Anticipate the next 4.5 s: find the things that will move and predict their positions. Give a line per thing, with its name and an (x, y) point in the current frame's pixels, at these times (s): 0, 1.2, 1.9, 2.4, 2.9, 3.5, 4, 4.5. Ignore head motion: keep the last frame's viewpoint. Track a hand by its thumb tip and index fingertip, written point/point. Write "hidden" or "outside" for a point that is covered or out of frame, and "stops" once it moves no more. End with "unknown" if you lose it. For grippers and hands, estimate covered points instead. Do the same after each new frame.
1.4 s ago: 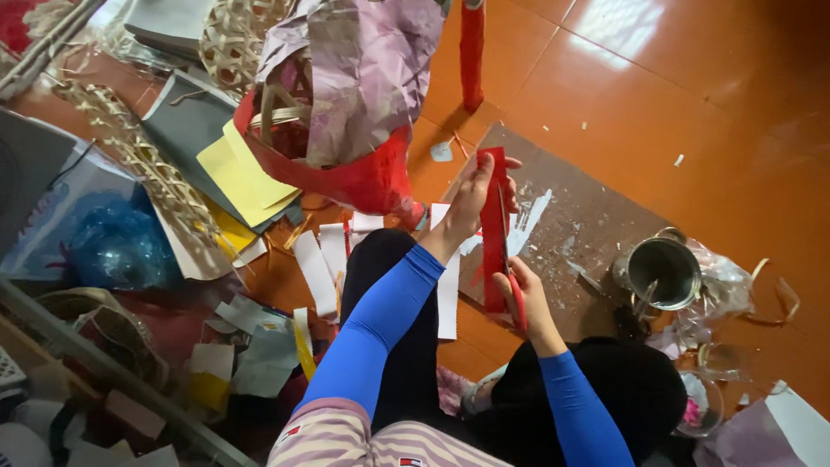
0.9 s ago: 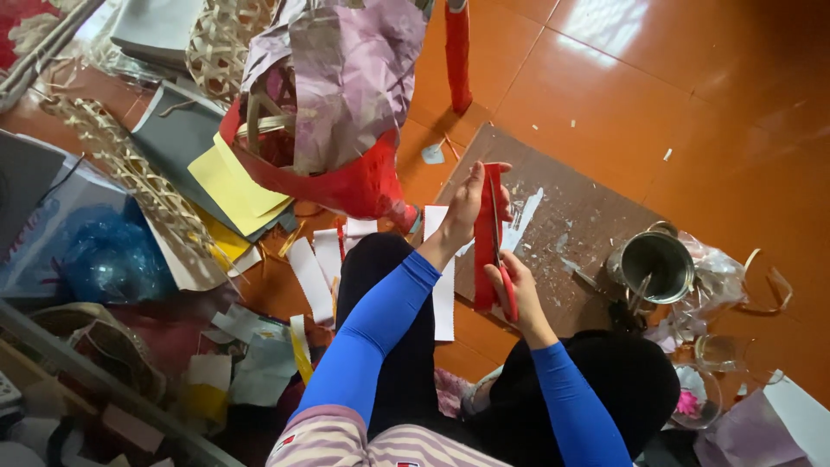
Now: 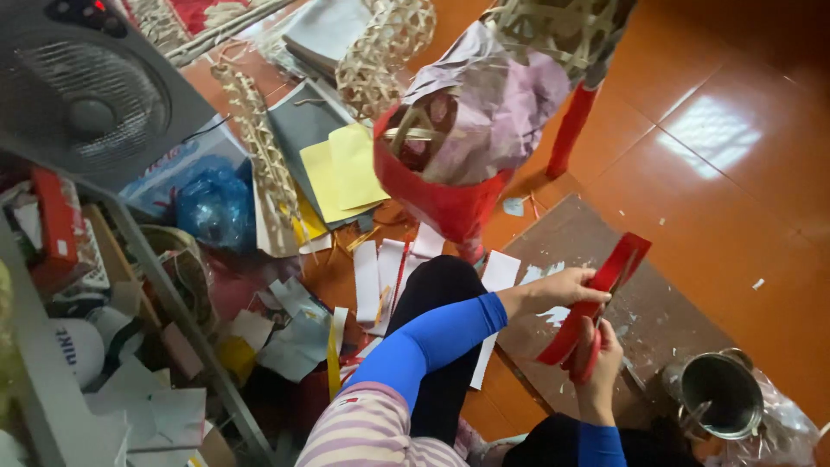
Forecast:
red fringed paper strip: (602, 285) (569, 249) (560, 244) (569, 250) (568, 251) (568, 266) (564, 250) (556, 236)
red-handled scissors: (597, 324) (571, 347) (564, 344) (559, 330) (554, 332) (555, 332) (550, 330) (549, 338)
left hand: (606, 299)/(611, 295) (584, 234)/(592, 242) (564, 220)/(576, 228) (575, 228)/(586, 237) (570, 220)/(583, 231) (567, 223)/(581, 237) (559, 216)/(573, 227) (549, 202)/(564, 212)
right hand: (588, 320)/(580, 318) (572, 350)/(549, 344) (557, 348)/(544, 341) (549, 331)/(542, 324) (536, 332)/(543, 319) (540, 329)/(543, 327) (534, 331)/(538, 329) (531, 344)/(536, 343)

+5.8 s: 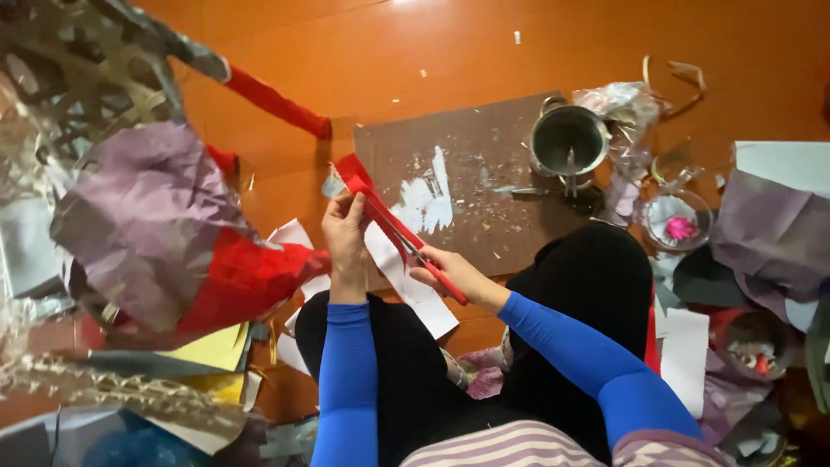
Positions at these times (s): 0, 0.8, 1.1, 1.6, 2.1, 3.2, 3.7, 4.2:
red fringed paper strip: (368, 197) (400, 196) (411, 196) (405, 199) (372, 205) (445, 213) (444, 206) (435, 201)
red-handled scissors: (421, 258) (427, 254) (431, 248) (429, 251) (444, 259) hidden hidden (559, 234)
left hand: (362, 191)/(354, 195) (394, 199)/(391, 200) (405, 202)/(404, 203) (386, 193)/(387, 191) (342, 204)/(334, 197) (432, 209)/(428, 200) (437, 212)/(436, 204) (428, 203)/(417, 188)
right hand: (412, 273)/(417, 270) (412, 265)/(416, 250) (419, 256)/(422, 250) (418, 260)/(422, 250) (434, 280)/(436, 252) (455, 213)/(448, 191) (448, 208)/(454, 205) (451, 202)/(439, 189)

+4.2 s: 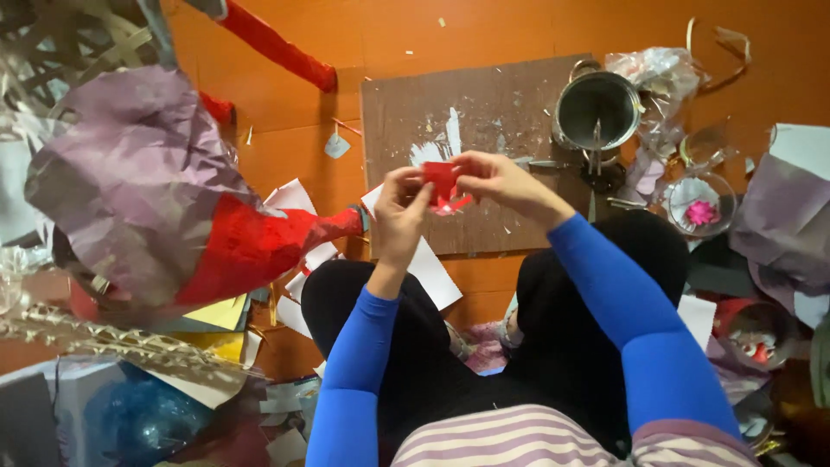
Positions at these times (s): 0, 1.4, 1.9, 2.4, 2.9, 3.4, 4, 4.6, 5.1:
red fringed paper strip: (442, 183) (416, 210) (423, 190) (407, 192) (424, 186) (443, 193) (429, 185) (387, 168) (394, 175)
thin wooden glue stick: hidden (554, 156) (527, 62) (477, 157) (467, 118) (445, 107) (423, 113) (410, 177) (578, 79)
left hand: (435, 186)/(424, 170) (402, 193)/(398, 186) (412, 188)/(412, 181) (398, 180)/(403, 181) (418, 183)/(411, 178) (444, 192)/(432, 167) (418, 176)/(420, 171) (377, 166)/(364, 152) (378, 173)/(374, 154)
right hand: (459, 185)/(447, 169) (555, 181)/(557, 169) (554, 103)/(548, 101) (531, 163)/(521, 153) (509, 149)/(505, 138) (447, 182)/(450, 177) (427, 189)/(433, 180) (452, 192)/(431, 180) (602, 108)/(603, 105)

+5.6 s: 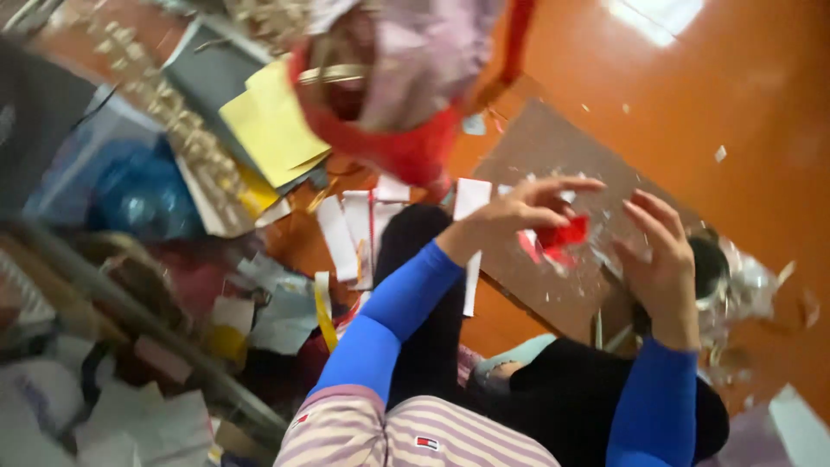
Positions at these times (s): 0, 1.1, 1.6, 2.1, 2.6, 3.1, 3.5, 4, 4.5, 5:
red fringed paper strip: (558, 239) (424, 267) (438, 267) (453, 260) (472, 260) (509, 280) (525, 215) (538, 172) (536, 171) (540, 177)
bamboo horse frame covered in red and purple paper: (405, 65) (417, 45) (507, 77) (544, 125) (547, 117) (558, 87) stops
left hand: (564, 226)/(599, 185) (419, 230)/(435, 191) (446, 254)/(465, 230) (462, 248)/(479, 225) (490, 255)/(501, 217) (518, 252)/(540, 209) (502, 180)/(506, 166) (524, 149)/(556, 116) (531, 150)/(552, 105) (539, 158)/(563, 106)
right hand: (610, 245)/(624, 206) (427, 174)/(458, 143) (495, 195)/(507, 188) (547, 201)/(552, 209) (576, 191)/(574, 218) (537, 252)/(535, 245) (558, 191)/(558, 186) (564, 156)/(570, 151) (569, 149)/(574, 147) (559, 147)/(561, 150)

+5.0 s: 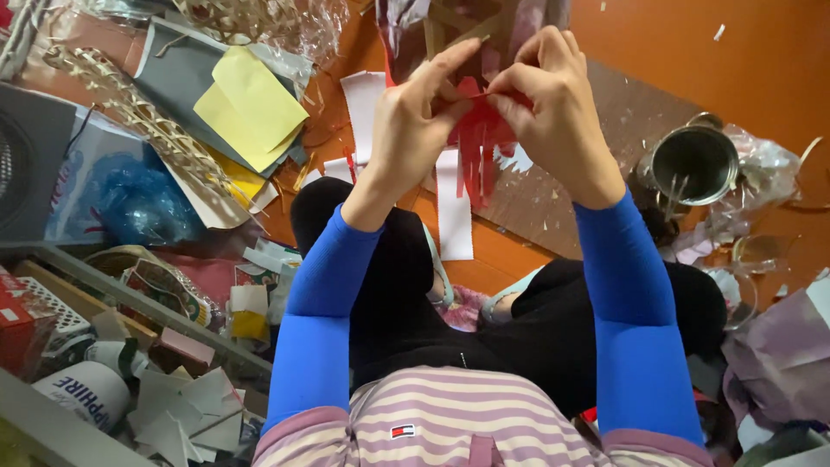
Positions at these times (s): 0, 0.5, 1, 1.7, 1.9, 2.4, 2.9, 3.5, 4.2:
red fringed paper strip: (480, 130) (572, 220) stops
thin wooden glue stick: hidden hidden hidden hidden hidden (706, 215) (665, 200) (682, 193) (586, 199)
white-faced serrated paper strip: (453, 202) (453, 202) (460, 235) (499, 279) (535, 257) (532, 240) (541, 231) (546, 223) (548, 214)
red serrated paper strip: hidden hidden hidden hidden (640, 296) (684, 270) (705, 231) stops
left hand: (468, 109)/(475, 43) (403, 101)/(383, 85) (455, 220)/(442, 219) (491, 301)/(487, 290) (499, 279)/(494, 271) (490, 244)/(491, 244) (494, 236)/(496, 227) (500, 238)/(500, 237) (509, 238)/(498, 231)
right hand: (488, 92)/(491, 96) (600, 125)/(607, 125) (472, 243)/(479, 232) (526, 242)/(532, 232) (575, 234)/(588, 220) (683, 225)/(693, 225) (650, 230)/(653, 224) (659, 226)/(664, 222) (581, 235)/(587, 213)

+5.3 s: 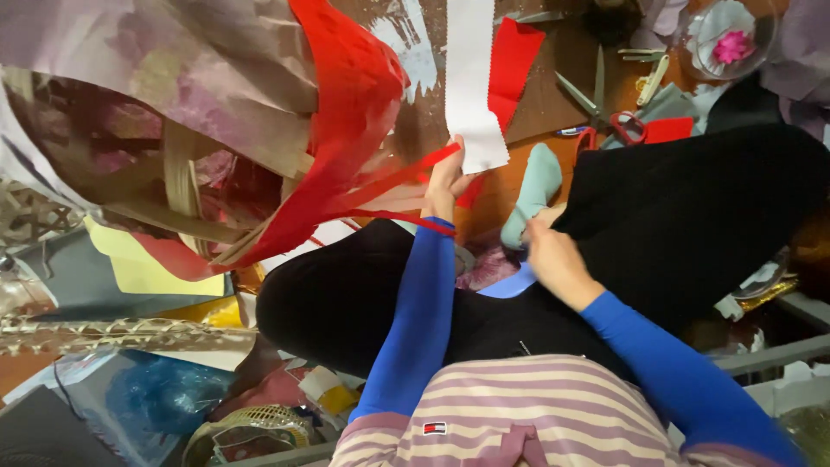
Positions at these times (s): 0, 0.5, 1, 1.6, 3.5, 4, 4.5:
thin wooden glue stick: (524, 218) (512, 66) (503, 43) (498, 61) hidden hidden hidden
white-faced serrated paper strip: (472, 80) (480, 97) (475, 112) (476, 125) (481, 113) (479, 104) (467, 101)
left hand: (459, 129)/(461, 129) (463, 152)/(460, 152) (471, 164)/(469, 167) (466, 165)/(472, 167) (473, 199)/(470, 170) (475, 158)/(476, 155) (476, 170)/(480, 171)
right hand: (534, 237)/(526, 228) (523, 105)/(519, 79) (518, 85)/(512, 61) (515, 109)/(511, 74) (496, 177)/(496, 179) (491, 161)/(490, 164) (479, 169)/(482, 159)

